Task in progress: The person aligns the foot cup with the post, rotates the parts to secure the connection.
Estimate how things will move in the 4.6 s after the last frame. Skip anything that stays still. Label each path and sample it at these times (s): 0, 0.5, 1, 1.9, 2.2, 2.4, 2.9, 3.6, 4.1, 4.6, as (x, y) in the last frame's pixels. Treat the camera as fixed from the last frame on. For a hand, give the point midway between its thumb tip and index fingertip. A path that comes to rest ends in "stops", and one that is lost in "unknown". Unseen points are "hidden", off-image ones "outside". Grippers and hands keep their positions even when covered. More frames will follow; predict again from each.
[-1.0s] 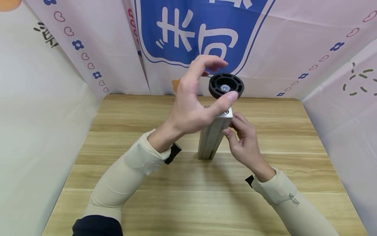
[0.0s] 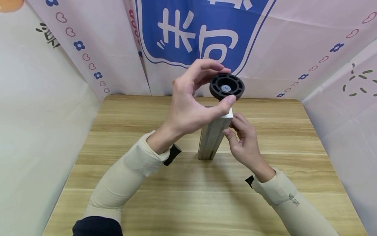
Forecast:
black foot cup with threaded stem: (227, 88) (227, 88) (226, 89) (225, 89) (224, 89) (224, 89) (224, 90) (220, 86) (209, 82) (203, 81)
left hand: (222, 84) (219, 85) (205, 94) (204, 114) (204, 114) (205, 114) (205, 115) (202, 114) (198, 111) (196, 110)
right hand: (215, 125) (215, 124) (215, 124) (214, 138) (213, 141) (212, 139) (211, 138) (210, 137) (212, 135) (213, 134)

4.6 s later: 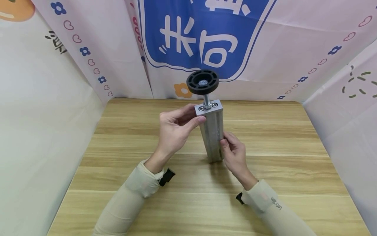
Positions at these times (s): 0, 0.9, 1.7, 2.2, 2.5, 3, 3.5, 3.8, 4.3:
black foot cup with threaded stem: (203, 84) (181, 88) (170, 97) (165, 102) (162, 105) (157, 112) (154, 121) (153, 124) (151, 130)
silver aluminum post: (212, 134) (210, 133) (208, 136) (208, 138) (208, 140) (206, 141) (206, 142) stops
left hand: (196, 112) (187, 115) (180, 119) (177, 122) (175, 124) (172, 129) (171, 133) (170, 136) (169, 140)

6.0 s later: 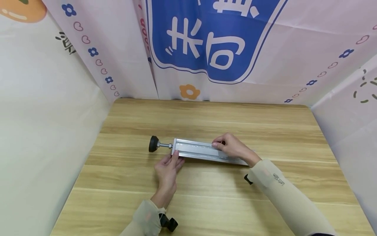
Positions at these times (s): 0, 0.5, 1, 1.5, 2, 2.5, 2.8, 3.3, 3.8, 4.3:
left hand: (172, 151) (171, 153) (171, 155) (171, 155) (171, 156) stops

